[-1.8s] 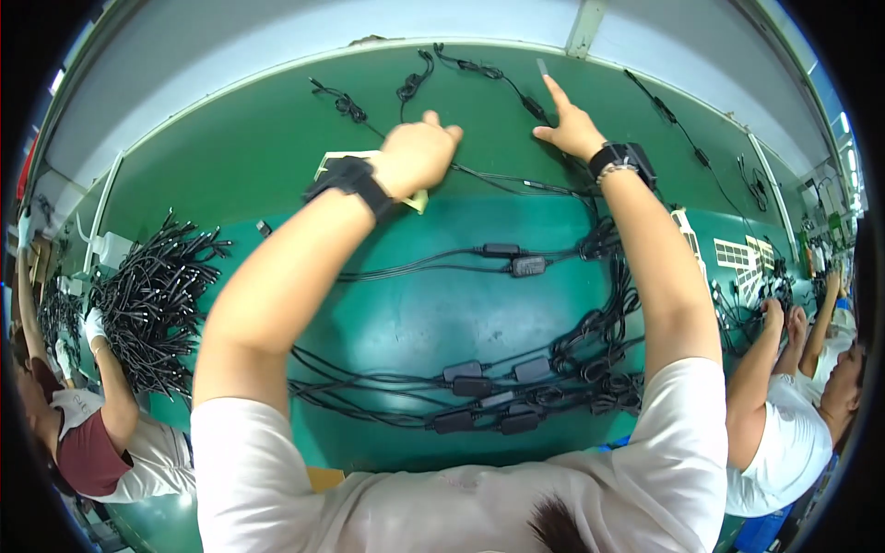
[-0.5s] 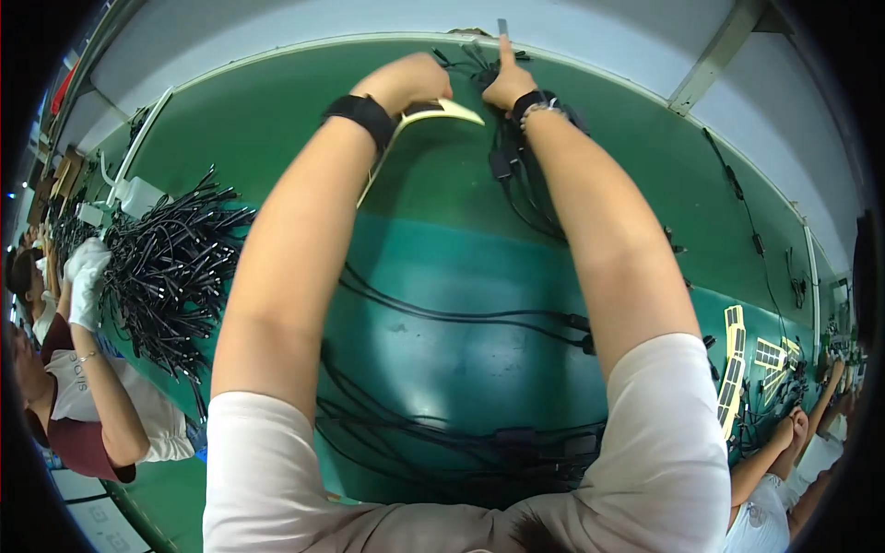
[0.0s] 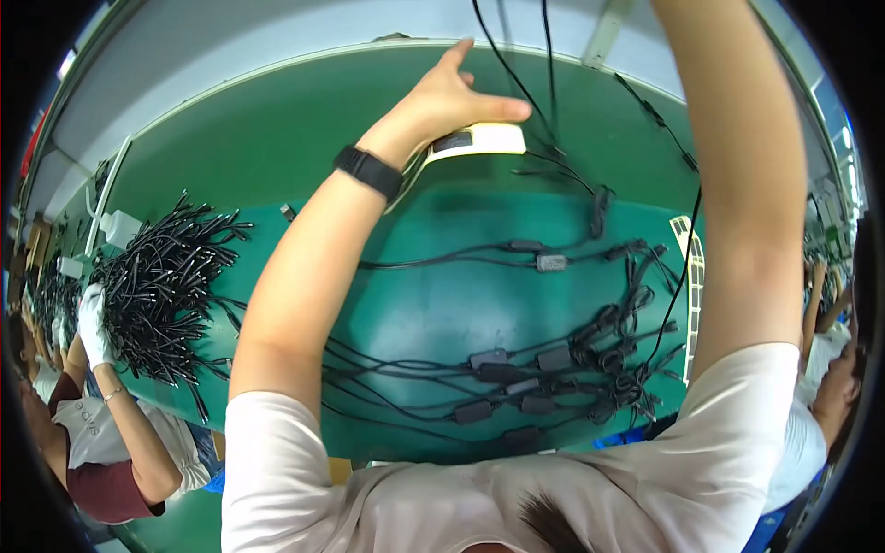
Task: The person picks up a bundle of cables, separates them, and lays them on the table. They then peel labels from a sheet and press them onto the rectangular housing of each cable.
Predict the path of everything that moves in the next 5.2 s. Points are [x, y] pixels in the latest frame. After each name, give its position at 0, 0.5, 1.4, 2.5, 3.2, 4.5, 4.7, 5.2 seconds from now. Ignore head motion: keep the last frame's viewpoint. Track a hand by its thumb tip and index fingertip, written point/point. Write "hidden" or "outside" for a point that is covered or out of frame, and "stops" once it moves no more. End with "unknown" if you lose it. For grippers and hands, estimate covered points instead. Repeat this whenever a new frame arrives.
yellow label sheet: [467, 141] [260, 331] [307, 418] [471, 382] [482, 363] [502, 389] stops
black USB cable with housing: hidden [635, 201] [521, 345] [528, 307] [516, 297] [535, 348] [530, 351] [527, 350]
black USB cable with housing: hidden [645, 232] [497, 364] hidden hidden hidden hidden hidden
black printed label: hidden hidden hidden hidden [701, 158] [538, 349] [531, 353] [526, 352]
left hand: [523, 116]/[465, 49] [274, 231]/[238, 231] [319, 389]/[317, 295] [515, 321]/[503, 313] [508, 320]/[499, 282] [506, 361]/[512, 334] stops

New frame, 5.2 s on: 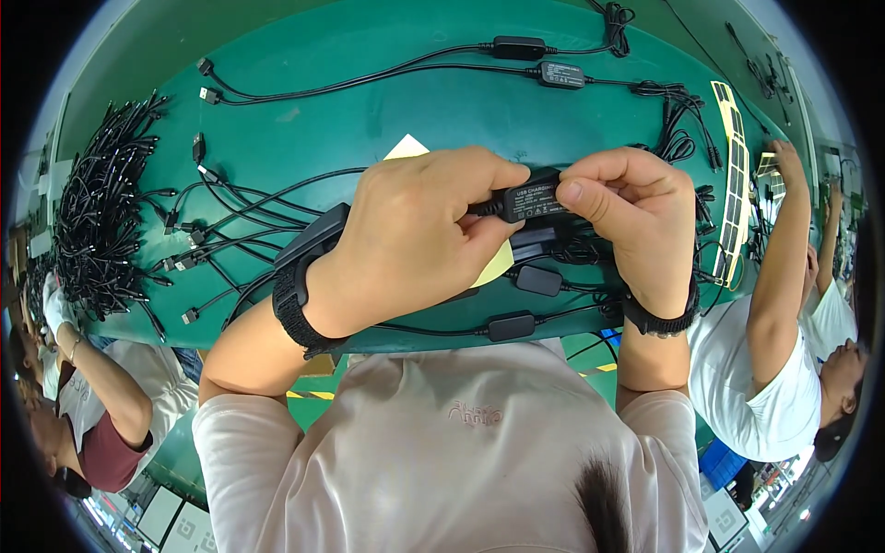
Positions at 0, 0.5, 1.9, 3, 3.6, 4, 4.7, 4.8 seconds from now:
yellow label sheet: [491, 263] [493, 264] [341, 271] [460, 159] [463, 165] [478, 213] [277, 211] [270, 218]
black USB cable with housing: [532, 199] [531, 199] [667, 64] [524, 57] stops
black printed label: [534, 202] [532, 201] [666, 64] hidden [526, 60] stops
black printed label: hidden hidden hidden hidden [476, 138] [493, 163] hidden hidden
left hand: [501, 218]/[506, 174] [501, 218]/[512, 174] [382, 189]/[363, 175] [454, 40]/[460, 27] [459, 146]/[481, 52] [492, 176]/[466, 170] [260, 138]/[281, 140] [259, 149]/[280, 154]
right hand: [559, 187]/[563, 177] [556, 188]/[561, 178] [816, 129]/[819, 106] [481, 158]/[486, 56] [514, 181]/[526, 135] [530, 177]/[540, 147] unknown

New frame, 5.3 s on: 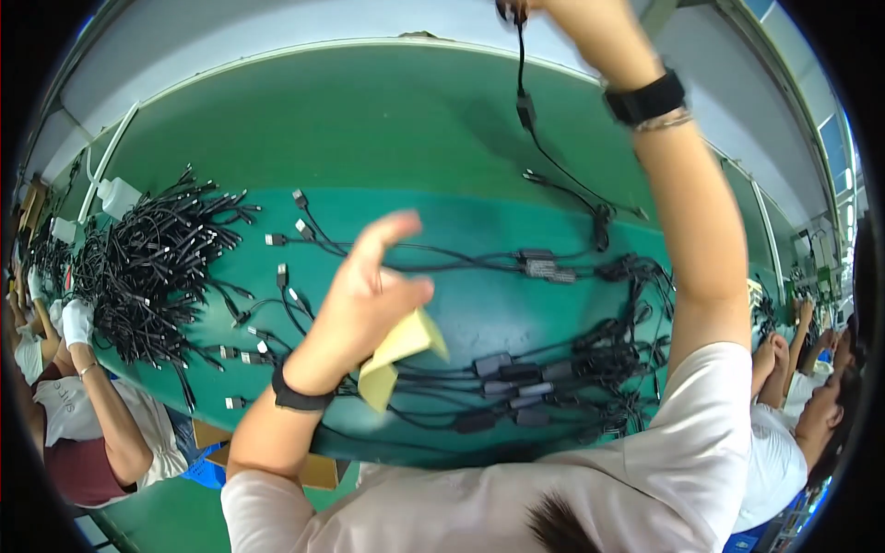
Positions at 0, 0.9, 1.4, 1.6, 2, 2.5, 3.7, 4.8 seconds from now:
yellow label sheet: [398, 353] [439, 405] [457, 427] [439, 412] [388, 367] [392, 376] [390, 378] hidden
black USB cable with housing: [526, 108] [520, 374] [515, 379] [511, 378] [526, 361] [530, 375] stops
black printed label: hidden hidden [507, 323] [524, 331] [569, 354] [532, 377] stops
left hand: [425, 283]/[408, 223] [395, 383]/[386, 368] [485, 396]/[482, 377] [501, 403]/[505, 375] [506, 384]/[507, 357] [513, 399]/[496, 380] [511, 398]/[491, 387] [508, 398]/[514, 368]
right hand: outside [681, 378]/[713, 372] [539, 395]/[532, 355] [535, 388]/[531, 336] [574, 373]/[593, 344] [545, 372]/[549, 366] [539, 375]/[544, 368] [551, 377]/[558, 359]

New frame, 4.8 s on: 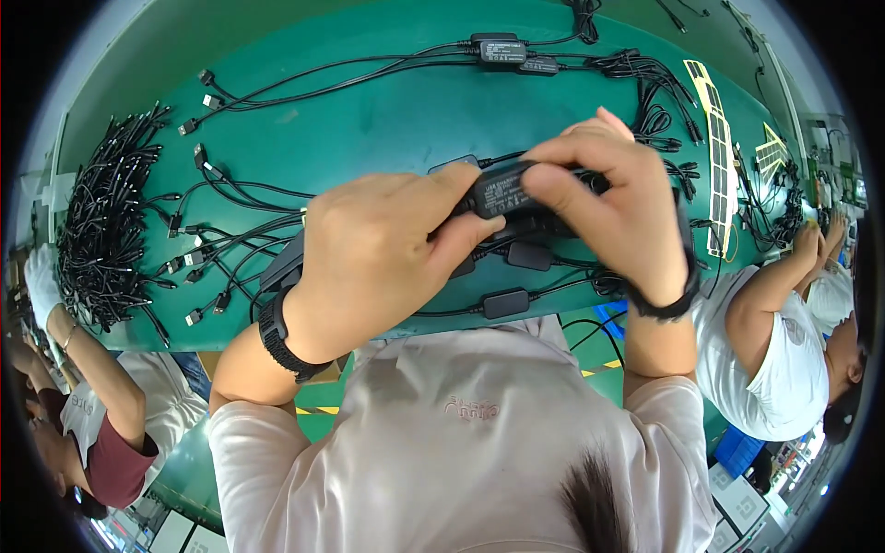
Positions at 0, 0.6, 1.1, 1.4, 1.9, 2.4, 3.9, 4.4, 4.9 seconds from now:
black USB cable with housing: [506, 189] [491, 133] [483, 126] [476, 110] [473, 103] [540, 65] [489, 21] stops
black printed label: [506, 192] [493, 134] [485, 127] [479, 111] [476, 104] [541, 67] [489, 21] stops
left hand: [474, 223]/[469, 173] [452, 185]/[436, 113] [440, 171]/[423, 117] [435, 149]/[419, 98] [438, 140]/[421, 95] [358, 165]/[348, 161] outside outside unknown
right hand: [534, 185]/[541, 158] [626, 111]/[618, 82] [659, 113]/[660, 83] [653, 113]/[653, 85] [648, 102]/[648, 79] [707, 25]/[705, 9] unknown

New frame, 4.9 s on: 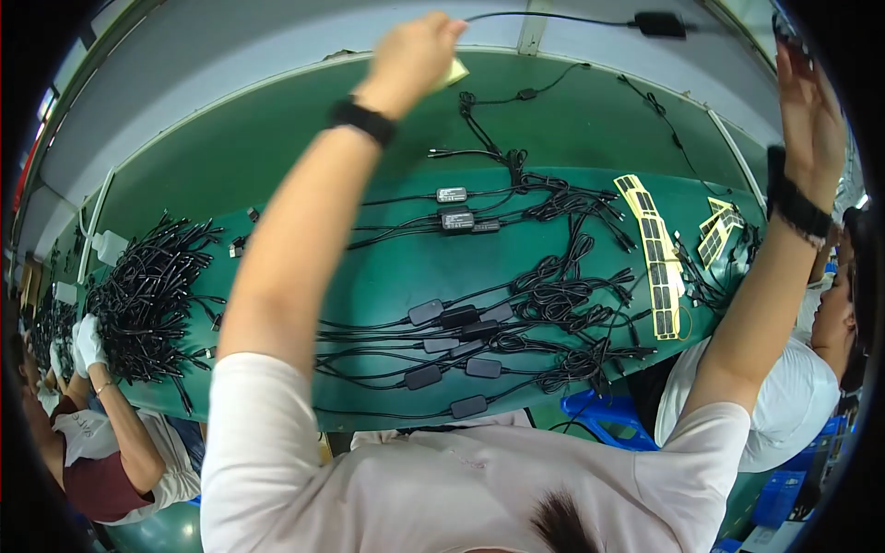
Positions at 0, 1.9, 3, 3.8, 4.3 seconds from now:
yellow label sheet: [451, 73] [303, 212] [416, 303] [401, 302] [367, 332]
black USB cable with housing: [526, 94] [433, 99] hidden hidden [456, 327]
black printed label: hidden hidden [415, 278] [445, 308] [428, 276]
left hand: [458, 29]/[439, 41] [282, 168]/[280, 168] [410, 246]/[424, 229] [392, 261]/[410, 259] [383, 302]/[379, 298]

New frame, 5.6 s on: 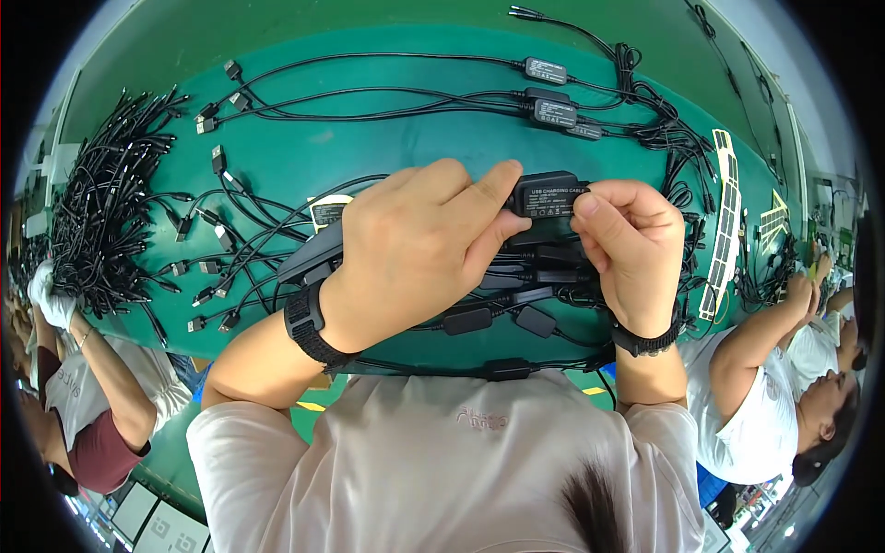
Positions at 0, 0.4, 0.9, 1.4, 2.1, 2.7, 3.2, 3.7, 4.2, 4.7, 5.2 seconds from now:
yellow label sheet: [329, 212] [332, 213] [336, 212] [341, 211] hidden hidden [444, 149] [481, 167] [485, 202] [478, 209] [405, 211]
black USB cable with housing: [548, 194] [548, 195] [544, 195] [540, 197] [554, 212] [685, 78] [565, 80] stops
black printed label: [552, 200] [551, 202] [548, 199] [543, 201] [563, 219] [689, 80] hidden hidden hidden hidden hidden
black printed label: hidden hidden hidden hidden hidden hidden hidden [499, 162] [520, 164] hidden hidden
left hand: [510, 222]/[514, 167] [512, 226]/[516, 171] [512, 227]/[517, 173] [509, 227]/[518, 171] [510, 233]/[532, 176] [230, 110]/[222, 90] [448, 45]/[442, 38] [494, 136]/[494, 96] [511, 145]/[497, 136] [469, 117]/[459, 128] [386, 121]/[396, 146]
right hand: [580, 198]/[578, 195] [576, 199]/[574, 196] [572, 198]/[570, 195] [565, 206]/[575, 195] [617, 206]/[627, 166] [754, 103]/[755, 90] [585, 151]/[584, 80] [532, 154]/[549, 98] [529, 160]/[541, 127] [540, 203]/[546, 187] outside

